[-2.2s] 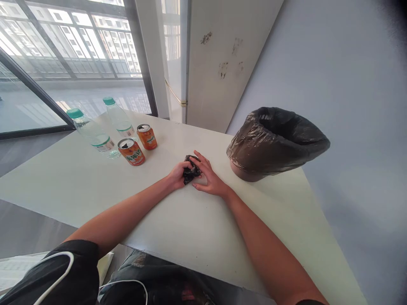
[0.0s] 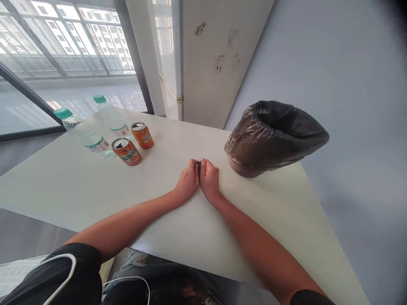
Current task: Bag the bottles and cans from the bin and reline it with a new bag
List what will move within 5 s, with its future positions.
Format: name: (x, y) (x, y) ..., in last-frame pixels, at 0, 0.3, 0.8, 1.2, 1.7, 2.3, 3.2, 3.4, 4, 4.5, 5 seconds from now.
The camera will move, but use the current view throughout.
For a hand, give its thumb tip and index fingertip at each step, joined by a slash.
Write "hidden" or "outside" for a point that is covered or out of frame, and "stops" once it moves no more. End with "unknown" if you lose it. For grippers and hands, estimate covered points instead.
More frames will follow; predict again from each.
crumpled black plastic bag: (198, 169) (198, 168) (197, 166) (197, 169) (196, 166) (198, 165) (199, 158) (199, 159) (198, 157) (197, 155) (197, 154)
left hand: (197, 165)/(198, 169) (199, 165)/(198, 168) (196, 159)/(195, 163) (196, 160)/(195, 165) (192, 157)/(190, 164) (192, 155)/(192, 160) (193, 155)/(189, 164) (193, 155)/(190, 165) (191, 154)/(189, 162) (187, 148)/(187, 157) (180, 145)/(174, 159)
right hand: (202, 159)/(201, 171) (203, 159)/(201, 172) (203, 157)/(204, 162) (200, 159)/(200, 164) (195, 159)/(195, 173) (202, 157)/(197, 166) (203, 157)/(202, 160) (203, 156)/(203, 163) (205, 155)/(205, 161) (204, 156)/(206, 163) (205, 156)/(208, 162)

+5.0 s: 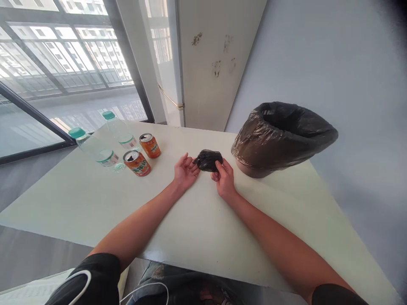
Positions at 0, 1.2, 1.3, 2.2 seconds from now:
crumpled black plastic bag: (209, 160) (339, 247) (339, 247) (325, 259)
left hand: (189, 152)/(184, 167) (201, 158)/(190, 167) (201, 158)/(189, 167) (213, 187)/(197, 183)
right hand: (216, 161)/(219, 167) (349, 252)/(358, 250) (362, 255)/(357, 243) (318, 200)/(320, 170)

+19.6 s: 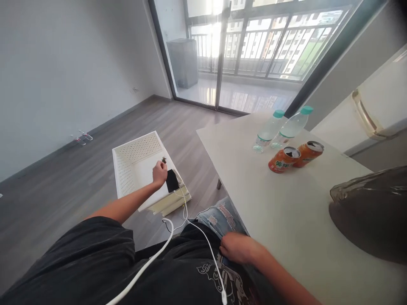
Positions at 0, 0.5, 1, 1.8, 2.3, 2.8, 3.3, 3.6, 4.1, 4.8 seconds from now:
black smartphone: (172, 180) (165, 178) (157, 175) (241, 191) stops
right hand: (223, 248)/(228, 254) (222, 243)/(227, 249) (220, 245)/(225, 250) (244, 214)/(235, 198) (245, 208)/(236, 201) (240, 212)/(237, 202) (240, 214)/(237, 203) (239, 211)/(237, 203) (243, 213)/(240, 204) (243, 214)/(236, 202)

